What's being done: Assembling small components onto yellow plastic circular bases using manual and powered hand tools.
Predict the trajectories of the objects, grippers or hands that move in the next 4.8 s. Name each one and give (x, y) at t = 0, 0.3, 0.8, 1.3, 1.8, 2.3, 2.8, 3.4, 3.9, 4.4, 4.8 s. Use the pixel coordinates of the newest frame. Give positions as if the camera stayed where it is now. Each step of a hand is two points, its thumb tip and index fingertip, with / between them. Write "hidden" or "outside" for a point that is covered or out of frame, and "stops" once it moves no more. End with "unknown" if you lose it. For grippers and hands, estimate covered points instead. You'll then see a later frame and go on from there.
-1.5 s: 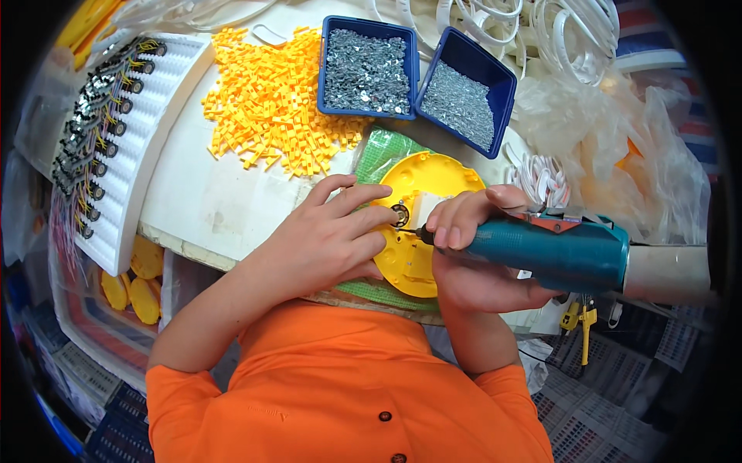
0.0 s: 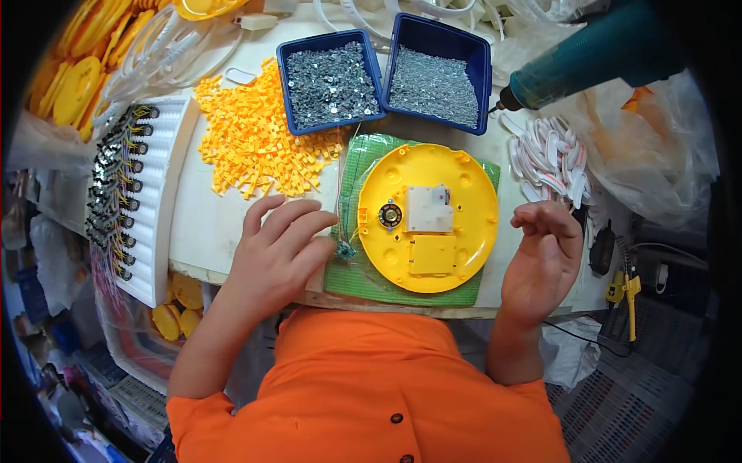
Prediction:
yellow soldering iron: (632, 294) (632, 294) (632, 294) (632, 294) (637, 319) (563, 294) (512, 285) (478, 286) (448, 292) (437, 289) (433, 288)
small green circuit board with wires: (344, 249) (344, 249) (354, 256) (340, 233) hidden hidden hidden hidden hidden hidden hidden
left hand: (316, 248)/(325, 243) (311, 227)/(321, 209) (323, 235)/(333, 233) (289, 220)/(289, 212) (404, 274)/(404, 264) (366, 295)/(380, 287) (374, 241)/(376, 230) (366, 241)/(370, 231) (368, 240)/(369, 234) (372, 237)/(370, 236) (374, 237)/(372, 234)
right hand: (543, 244)/(544, 209) (530, 237)/(528, 211) (554, 274)/(553, 261) (614, 303)/(608, 296) (634, 321)/(631, 319) (545, 308)/(565, 281) (502, 302)/(525, 273) (483, 311)/(511, 278) (459, 319)/(486, 294) (455, 317)/(478, 293) (452, 318)/(476, 302)

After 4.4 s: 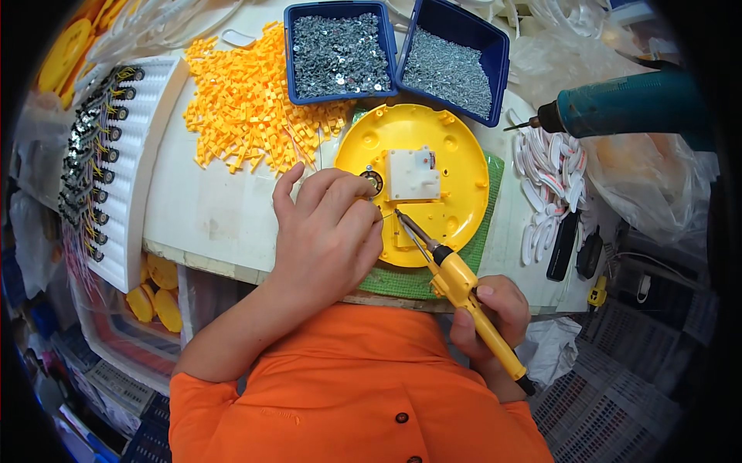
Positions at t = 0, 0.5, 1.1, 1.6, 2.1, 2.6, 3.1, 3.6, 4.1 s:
yellow soldering iron: (461, 289) (459, 288) (484, 290) (489, 291) (497, 292) (505, 294) (525, 298) stops
small green circuit board with wires: hidden hidden hidden hidden (327, 231) (332, 230) (305, 208) (310, 215) (314, 220)
left hand: (368, 223)/(368, 221) (371, 223)/(370, 220) (371, 224)/(368, 220) (372, 224)/(367, 218) (305, 203)/(311, 191) (301, 228)/(312, 219) (217, 219)/(214, 214) (377, 281)/(387, 268) (394, 266)/(408, 259)
right hand: (453, 313)/(481, 290) (451, 314)/(479, 299) (473, 317)/(505, 293) (475, 319)/(509, 292) unknown

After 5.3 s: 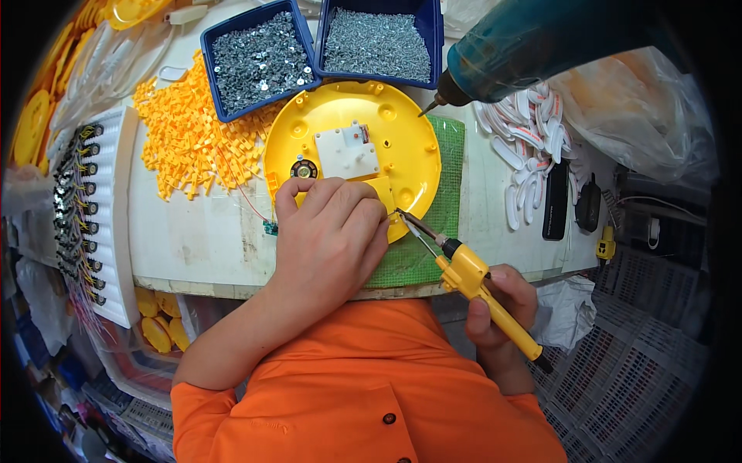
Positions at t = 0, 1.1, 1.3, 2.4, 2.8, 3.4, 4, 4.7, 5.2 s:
yellow circular base with white gearbox: (352, 164) (353, 165) (353, 165) (353, 165) (353, 165) (356, 171) (366, 194) (363, 194) (360, 200)
yellow soldering iron: (472, 279) (473, 278) (470, 278) (488, 271) (520, 209) (471, 151) (483, 180) (480, 176) (478, 184)
small green circuit board with wires: (270, 228) (271, 229) (270, 229) (270, 230) (268, 225) (265, 217) (277, 251) (288, 252) (273, 235)
left hand: (378, 222)/(375, 219) (378, 221)/(375, 218) (379, 221)/(375, 218) (377, 221)/(375, 219) (319, 215)/(325, 196) (211, 214)/(199, 207) (180, 225)/(189, 196) (251, 246)/(257, 219) (197, 200)/(193, 178)
right hand: (469, 303)/(495, 273) (470, 302)/(498, 273) (466, 302)/(494, 274) (486, 303)/(517, 267) (508, 253)/(523, 203) (440, 191)/(452, 150) (446, 217)/(464, 182) (444, 214)/(461, 181) (441, 223)/(457, 191)

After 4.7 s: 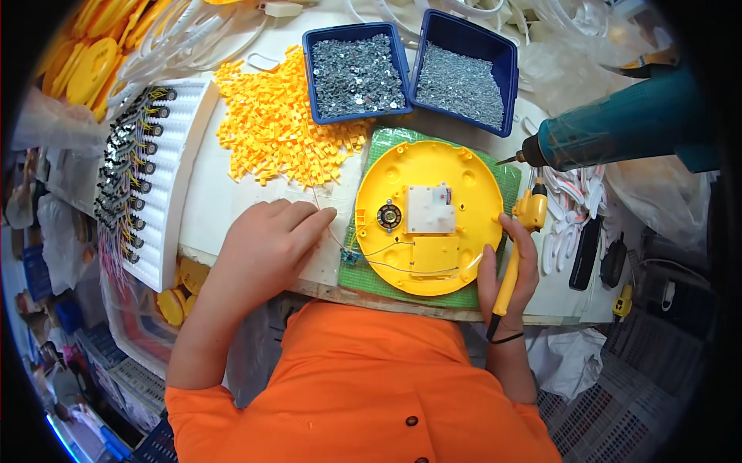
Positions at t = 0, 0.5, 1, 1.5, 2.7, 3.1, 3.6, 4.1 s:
yellow circular base with white gearbox: (429, 218) (425, 222) (421, 234) stops
yellow soldering iron: (527, 220) (525, 227) (533, 249) (526, 253) (518, 269) (515, 267) (520, 263) (505, 269)
small green circuit board with wires: (349, 256) (348, 237) hidden hidden hidden hidden hidden hidden
left hand: (314, 242)/(327, 219) (282, 188)/(281, 166) (443, 280)/(454, 265) (455, 287)/(462, 274) (414, 225)/(412, 217) (413, 223)/(410, 217) (414, 223)/(408, 217) (408, 207)/(407, 200)
right hand: (490, 249)/(511, 222) (486, 256)/(507, 230) (479, 283)/(521, 257) (474, 286)/(518, 263) (529, 289)/(521, 259) (528, 286)/(519, 257) (533, 286)/(526, 254) (517, 296)/(514, 262)

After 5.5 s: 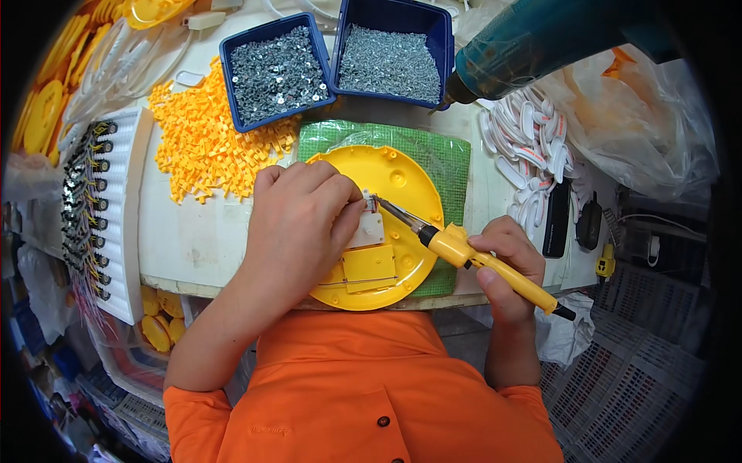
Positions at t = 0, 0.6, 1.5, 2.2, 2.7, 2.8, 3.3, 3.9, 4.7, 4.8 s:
yellow soldering iron: (463, 251) (471, 250) (572, 261) (613, 275) (623, 270) stops
small green circuit board with wires: hidden hidden hidden (272, 275) (284, 276) (278, 269) (291, 266) (297, 259) (303, 251) (303, 252)
left hand: (353, 207)/(346, 204) (355, 209)/(347, 204) (352, 203)/(343, 202) (261, 209)/(259, 203) (293, 297)/(282, 245) (279, 293)/(271, 248) (275, 256)/(274, 230) (185, 209)/(181, 204) (290, 252)/(294, 241) (292, 251)/(295, 244)
right hand: (479, 278)/(470, 242) (488, 279)/(481, 242) (581, 289)/(586, 251) (619, 277)/(616, 269) (504, 238)/(507, 228) (424, 238)/(426, 225) (307, 273)/(282, 252) (318, 267)/(299, 250) (315, 260)/(299, 241) (321, 258)/(300, 244)

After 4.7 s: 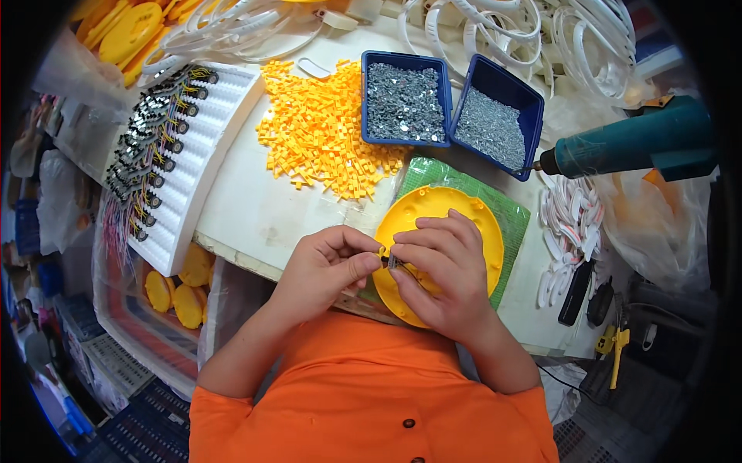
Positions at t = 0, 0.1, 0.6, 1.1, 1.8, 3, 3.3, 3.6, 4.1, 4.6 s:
small green circuit board with wires: (391, 262) (389, 263) (392, 260) (384, 254) (386, 250) stops
left hand: (375, 260)/(378, 251) (377, 259)/(378, 254) (380, 268)/(391, 247) (361, 241)/(365, 223) (373, 251)/(387, 222) (358, 248)/(389, 235) (368, 247)/(390, 220) stops
right hand: (398, 272)/(396, 252) (400, 272)/(395, 255) (399, 284)/(393, 248) (387, 267)/(392, 244) (413, 280)/(421, 236) (555, 175)/(554, 168) (551, 167)/(551, 162) (541, 171)/(545, 159) (547, 170)/(553, 160) (470, 197)/(471, 185)

